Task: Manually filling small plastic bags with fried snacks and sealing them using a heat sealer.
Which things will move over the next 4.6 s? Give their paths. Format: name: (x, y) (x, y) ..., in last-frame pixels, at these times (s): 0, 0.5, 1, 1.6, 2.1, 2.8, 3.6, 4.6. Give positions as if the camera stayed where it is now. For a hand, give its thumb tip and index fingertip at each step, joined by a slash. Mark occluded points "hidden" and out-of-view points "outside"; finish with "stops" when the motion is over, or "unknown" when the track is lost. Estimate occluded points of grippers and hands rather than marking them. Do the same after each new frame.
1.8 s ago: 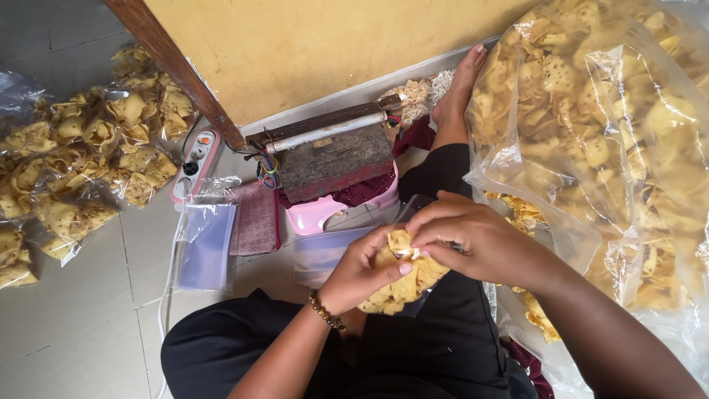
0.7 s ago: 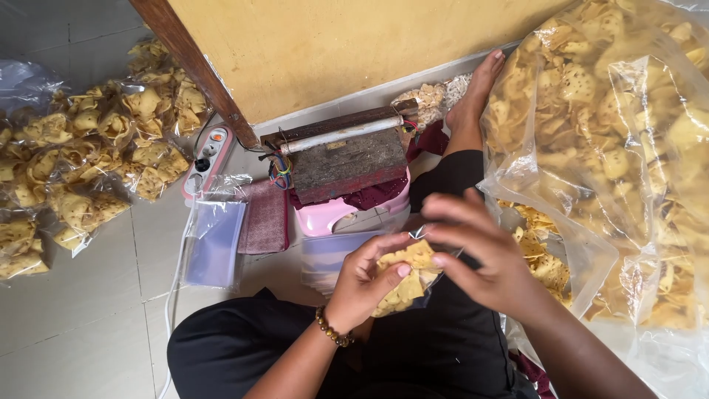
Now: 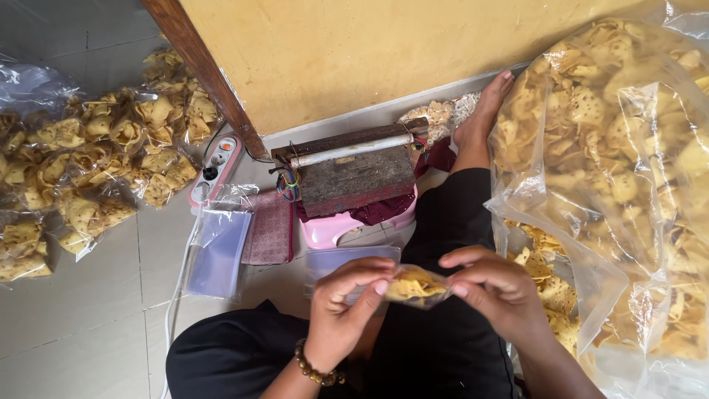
small clear bag of fried chips: (414, 287) (401, 285) (390, 260) (366, 204) (366, 204) (358, 274) (401, 373) hidden
left hand: (385, 285)/(388, 276) (369, 278)/(372, 255) (353, 261)/(358, 255) (324, 163)/(327, 166) (325, 162)/(328, 164) (331, 247)/(332, 240) (335, 382)/(342, 348) (347, 291)/(333, 263)
right hand: (458, 285)/(455, 285) (445, 291)/(447, 283) (423, 262)/(419, 256) (386, 149)/(386, 151) (386, 149)/(387, 151) (403, 228)/(397, 226) (509, 66)/(514, 74) (514, 263)/(545, 242)

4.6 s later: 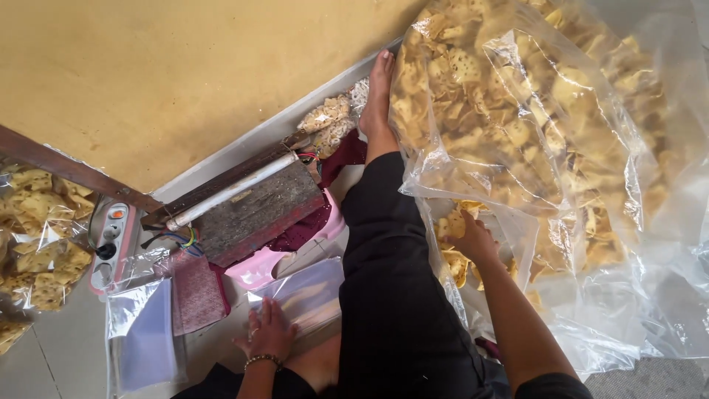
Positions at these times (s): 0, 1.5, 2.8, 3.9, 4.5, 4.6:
small clear plastic bag: (297, 301) (307, 320) (337, 371) (310, 364) (307, 351) (301, 359)
handful of speckled yellow chips: hidden (464, 243) (390, 321) (326, 356) (320, 333) (294, 353)
left hand: (296, 326)/(274, 302) (270, 333)/(254, 298) (313, 369)/(307, 367) (306, 368)/(298, 330) (300, 361)/(300, 321) (313, 361)/(303, 323)
right hand: (444, 240)/(465, 210) (465, 242)/(470, 230) (401, 315)/(380, 285) (333, 364)/(315, 339) (327, 343)/(326, 309) (301, 356)/(293, 350)

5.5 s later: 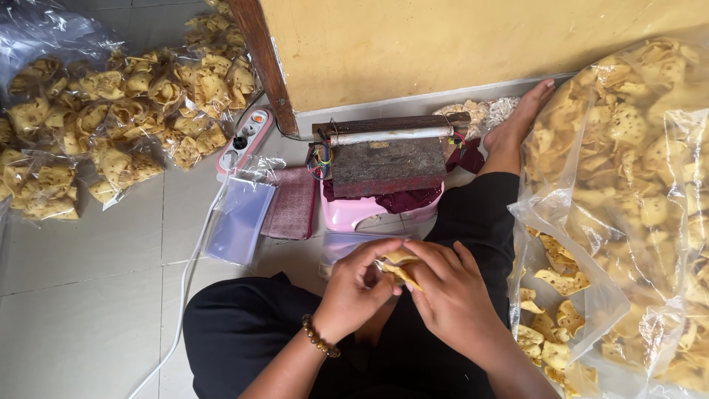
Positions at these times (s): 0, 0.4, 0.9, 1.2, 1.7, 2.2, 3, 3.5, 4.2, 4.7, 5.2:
small clear plastic bag: (393, 272) (402, 256) (413, 262) (415, 294) (424, 298) (431, 301) (414, 294) (417, 289) (436, 276) (456, 302) (436, 340)
handful of speckled yellow chips: (399, 267) (406, 252) (412, 261) (413, 299) (421, 301) (428, 304) (411, 298) (415, 293) (437, 280) (443, 321) (431, 357)
curved yellow fried chip: hidden hidden hidden hidden hidden hidden hidden hidden hidden (503, 272) (518, 266)
left hand: (392, 284)/(402, 241) (400, 274)/(418, 232) (413, 285)/(413, 241) (407, 280)/(419, 265) (413, 276)/(424, 268) (420, 279)/(430, 273) (404, 279)/(412, 268) (412, 281)/(408, 257) (435, 290)/(426, 237) (460, 318)/(471, 271) (429, 341)/(435, 329)
right hand: (410, 287)/(408, 268) (413, 278)/(412, 271) (482, 260)/(489, 236) (564, 272)/(577, 256) (547, 293)/(560, 284) (540, 285)/(548, 289) (537, 276)/(549, 288) (552, 281)/(559, 279) (587, 257)/(584, 245) (512, 279)/(506, 279) (538, 271)/(540, 256)

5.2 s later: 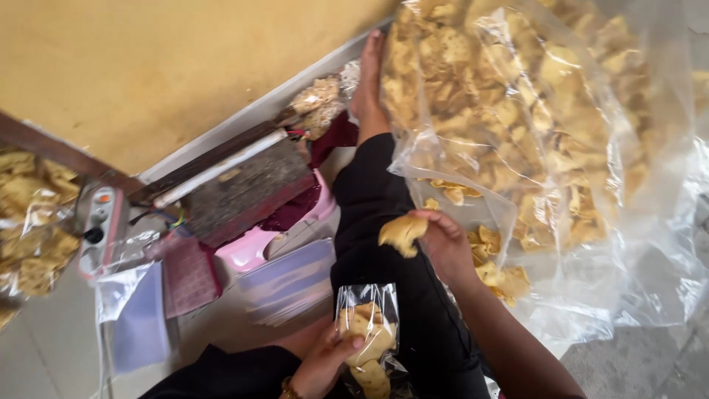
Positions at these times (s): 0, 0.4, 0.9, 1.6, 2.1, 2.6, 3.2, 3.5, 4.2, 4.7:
small clear plastic bag: (368, 336) (375, 335) (363, 300) (345, 300) (350, 292) (337, 287) (322, 318) (305, 300) (267, 243) (251, 215)
handful of speckled yellow chips: (369, 355) (376, 355) (366, 317) (346, 322) (354, 320) hidden hidden hidden hidden hidden
flat speckled yellow chip: hidden hidden (440, 206) (345, 273) (345, 265) hidden hidden hidden hidden hidden
left hand: (360, 343)/(365, 325) (365, 333)/(351, 308) (368, 322)/(348, 257) (344, 303)/(334, 248) (353, 315)/(343, 269) (332, 304)/(324, 270) (298, 318)/(290, 305) (270, 312)/(261, 320) (224, 254)/(227, 254) (194, 197)/(195, 197)
right hand: (420, 228)/(416, 215) (485, 234)/(494, 226) (452, 207)/(451, 191) (348, 272)/(346, 267) (343, 260)/(335, 242) (366, 261)/(353, 230) (363, 287)/(358, 283) (351, 279)/(356, 282) (285, 211)/(279, 216) (261, 160)/(264, 162)

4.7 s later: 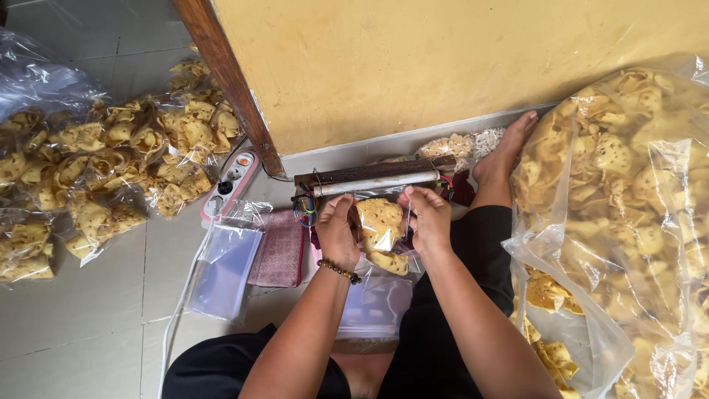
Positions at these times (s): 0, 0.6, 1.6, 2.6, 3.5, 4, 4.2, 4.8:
small clear plastic bag: (382, 232) (383, 238) (403, 390) hidden hidden hidden hidden hidden
small clear plastic bag: hidden hidden hidden (366, 300) (449, 385) (437, 365) (435, 358) (389, 362)
left hand: (348, 198)/(348, 198) (346, 205)/(347, 204) (395, 377)/(398, 363) (356, 323)/(342, 292) (442, 389)/(436, 364) (437, 388)/(430, 395) (423, 377)/(431, 372) (393, 343)/(389, 311)
right hand: (409, 189)/(410, 190) (411, 194)/(411, 196) outside/(416, 376) (559, 305)/(559, 295) (558, 315)/(565, 306) (564, 310)/(573, 302) (587, 318)/(603, 308) (576, 340)/(592, 318)

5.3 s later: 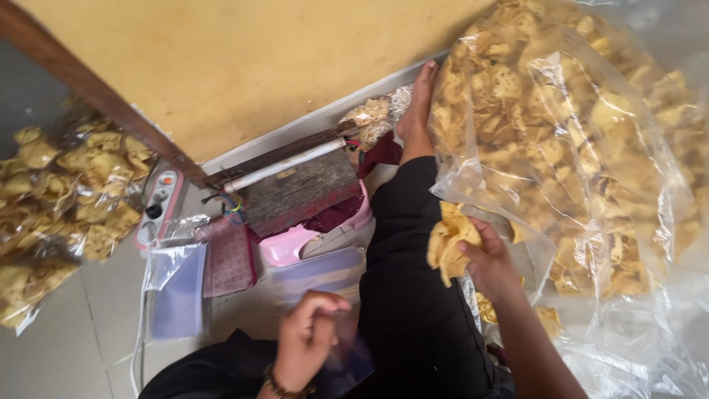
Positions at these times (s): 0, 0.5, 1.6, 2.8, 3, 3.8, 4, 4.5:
small clear plastic bag: (343, 352) (358, 304) (370, 306) (359, 291) (353, 291) (367, 308) (363, 293) (358, 286)
cluster of folded yellow chips: (452, 243) (372, 275) (366, 267) (369, 242) (371, 263) (372, 289) (386, 259) (378, 258)
left hand: (328, 318)/(334, 310) (352, 301)/(350, 278) (358, 303)/(360, 291) (339, 289)/(347, 269) (339, 279)/(344, 265) (353, 308)/(359, 275) (339, 287)/(346, 271) (327, 294)/(343, 270)
right hand: (462, 249)/(464, 221) (382, 291)/(378, 269) (373, 277)/(377, 251) (384, 253)/(388, 214) (385, 276)/(382, 242) (404, 282)/(367, 268) (402, 262)/(396, 230) (391, 266)/(390, 235)

